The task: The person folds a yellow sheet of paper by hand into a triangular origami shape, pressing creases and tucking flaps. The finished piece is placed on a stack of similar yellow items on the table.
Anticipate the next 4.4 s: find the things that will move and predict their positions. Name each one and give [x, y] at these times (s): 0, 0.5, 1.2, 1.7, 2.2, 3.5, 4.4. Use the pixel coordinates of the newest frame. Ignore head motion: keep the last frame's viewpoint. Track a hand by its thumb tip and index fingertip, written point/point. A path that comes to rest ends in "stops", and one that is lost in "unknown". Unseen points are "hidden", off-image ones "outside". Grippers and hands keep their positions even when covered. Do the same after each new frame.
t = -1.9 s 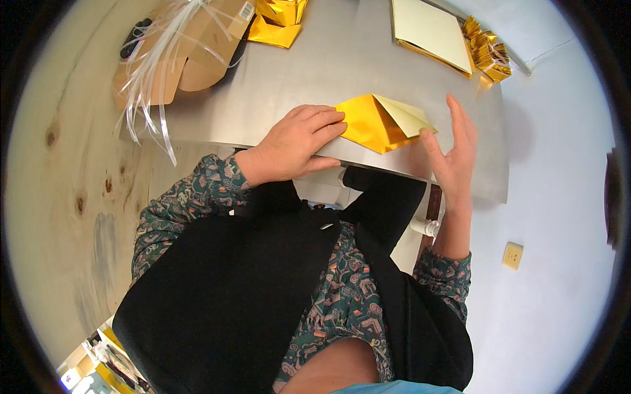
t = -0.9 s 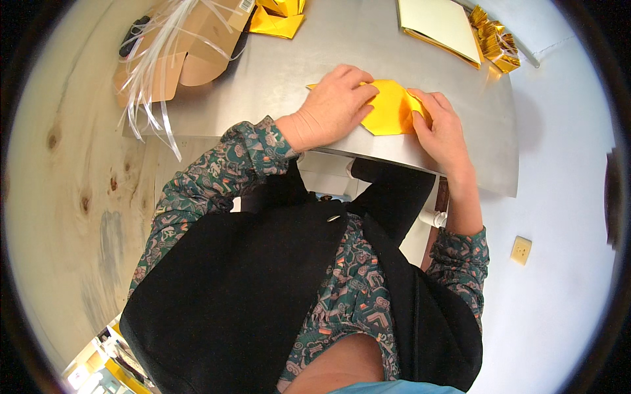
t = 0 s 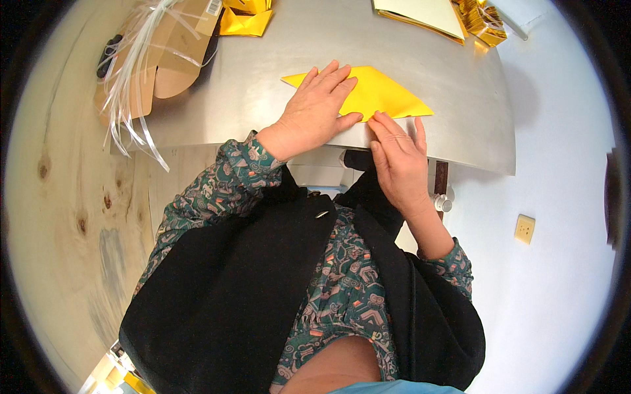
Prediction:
folded gold foil paper sheet: [367, 95] [365, 95] [356, 91] [353, 93] [350, 91] [342, 94] [347, 92]
left hand: [355, 114]/[353, 78] [355, 115]/[352, 79] [361, 114]/[358, 78] [350, 117]/[344, 79] [306, 124]/[298, 83] [291, 121]/[290, 88] [288, 104]/[293, 77]
right hand: [376, 143]/[375, 122] [425, 128]/[424, 113] [362, 88]/[365, 71] [366, 88]/[368, 68] [366, 88]/[368, 69] [373, 99]/[370, 74] [366, 98]/[366, 74]

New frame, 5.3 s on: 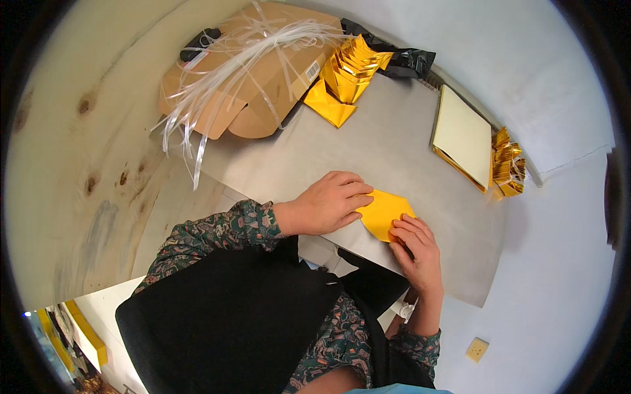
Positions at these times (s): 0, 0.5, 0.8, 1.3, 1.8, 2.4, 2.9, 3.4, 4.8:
folded gold foil paper sheet: [383, 214] [391, 211] [395, 208] [392, 212] [393, 214] [392, 213] [392, 213] [392, 212] [390, 208]
left hand: [356, 215]/[370, 198] [359, 243]/[375, 217] [363, 254]/[380, 229] [363, 261]/[383, 240] [363, 259]/[381, 240] [363, 260]/[381, 240] [364, 258]/[379, 240] [366, 249]/[383, 230] [386, 196]/[409, 175]
right hand: [393, 243]/[395, 231] [414, 213]/[413, 199] [408, 202]/[409, 186] [402, 198]/[406, 182] [400, 199]/[405, 183] [400, 199]/[404, 182] [399, 199]/[403, 182] [399, 200]/[404, 182] [388, 205]/[402, 178]

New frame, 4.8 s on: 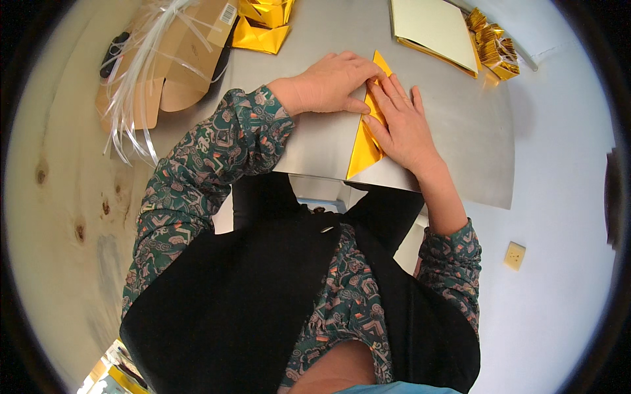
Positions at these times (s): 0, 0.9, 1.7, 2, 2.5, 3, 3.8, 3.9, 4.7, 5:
folded gold foil paper sheet: [371, 118] [370, 118] [374, 118] [378, 119] [376, 123] [377, 126] [380, 133] [379, 133] [383, 126] [376, 130]
left hand: [362, 106]/[379, 77] [360, 102]/[370, 77] [363, 109]/[380, 76] [365, 109]/[380, 77] [361, 111]/[376, 77] [365, 118]/[376, 108] [356, 147]/[368, 133] [356, 147]/[368, 133] [355, 145]/[369, 128] [343, 157]/[368, 134]
right hand: [368, 116]/[373, 82] [364, 116]/[371, 82] [374, 158]/[378, 124] [375, 192]/[381, 155] [382, 189]/[393, 151] [376, 186]/[382, 153] [364, 184]/[366, 171] [365, 181]/[367, 169] [380, 159]/[388, 151] [367, 183]/[373, 158]

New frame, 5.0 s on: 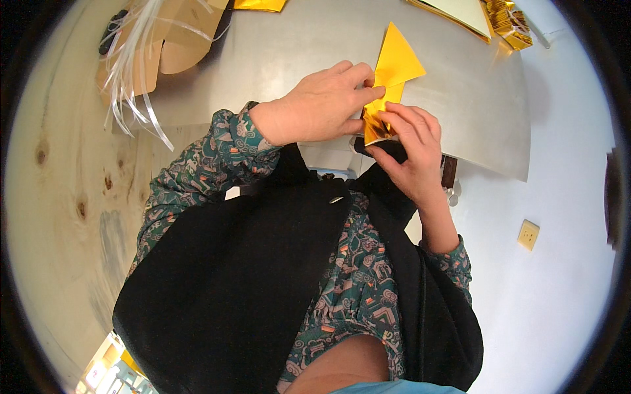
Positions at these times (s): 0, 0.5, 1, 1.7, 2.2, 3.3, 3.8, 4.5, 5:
folded gold foil paper sheet: [390, 87] [393, 90] [394, 87] [398, 87] [399, 82] [408, 61] [437, 79] [395, 132] [390, 125]
left hand: [356, 115]/[381, 91] [356, 118]/[381, 93] [362, 125]/[381, 96] [366, 113]/[361, 105] [370, 104]/[370, 87] [399, 80]/[398, 70] [405, 102]/[411, 83] [371, 119]/[398, 82] [374, 111]/[385, 66]
right hand: [381, 142]/[388, 114] [386, 143]/[393, 121] [392, 131]/[396, 123] [393, 122]/[400, 123] [400, 126]/[404, 121] [408, 109]/[411, 117] [407, 107]/[406, 104] [415, 137]/[413, 104] [400, 125]/[395, 105]

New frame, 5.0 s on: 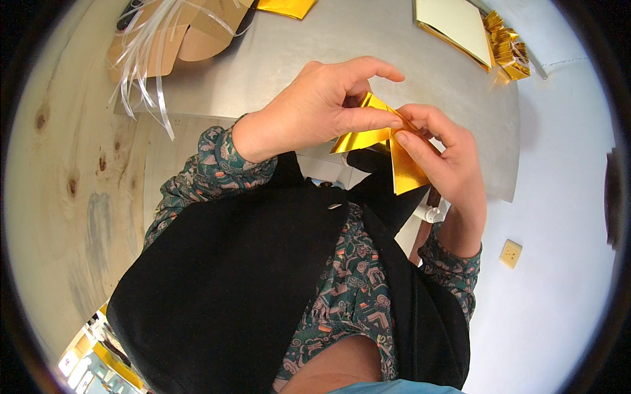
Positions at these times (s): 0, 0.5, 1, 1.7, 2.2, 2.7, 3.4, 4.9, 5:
left hand: [382, 121]/[396, 82] [386, 123]/[370, 126] [382, 117]/[374, 118] [377, 97]/[372, 118] [380, 95]/[377, 116] [381, 111]/[379, 115] [391, 123]/[389, 116] [387, 111]/[365, 114] [389, 113]/[367, 116]
right hand: [403, 136]/[400, 119] [408, 137]/[404, 123] [412, 129]/[406, 115] [407, 118]/[405, 118] [408, 113]/[405, 117] [404, 122]/[402, 121] [407, 133]/[411, 128] [408, 128]/[407, 117] [405, 127]/[403, 116]

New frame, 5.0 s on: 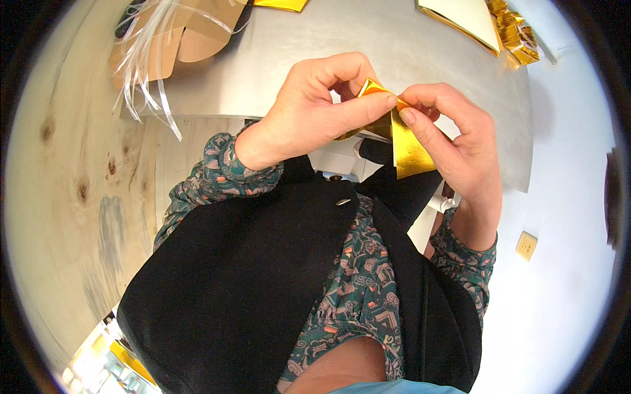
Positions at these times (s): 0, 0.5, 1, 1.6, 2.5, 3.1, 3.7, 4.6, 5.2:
folded gold foil paper sheet: [394, 122] [399, 120] [400, 118] [404, 113] [412, 111] [413, 108] [416, 106] [406, 112] [411, 108]
left hand: [392, 101]/[369, 105] [386, 76]/[378, 102] [391, 82]/[373, 100] [387, 96]/[371, 112] [390, 96]/[378, 119] [384, 99]/[378, 120] [374, 105]/[366, 128] [390, 84]/[373, 93] [379, 103]/[367, 102]
right hand: [409, 115]/[407, 104] [409, 103]/[404, 100] [408, 101]/[402, 99] [412, 100]/[406, 98] [419, 95]/[413, 93] [424, 90]/[416, 88] [423, 92]/[418, 91] [410, 96]/[406, 95] [416, 93]/[413, 94]

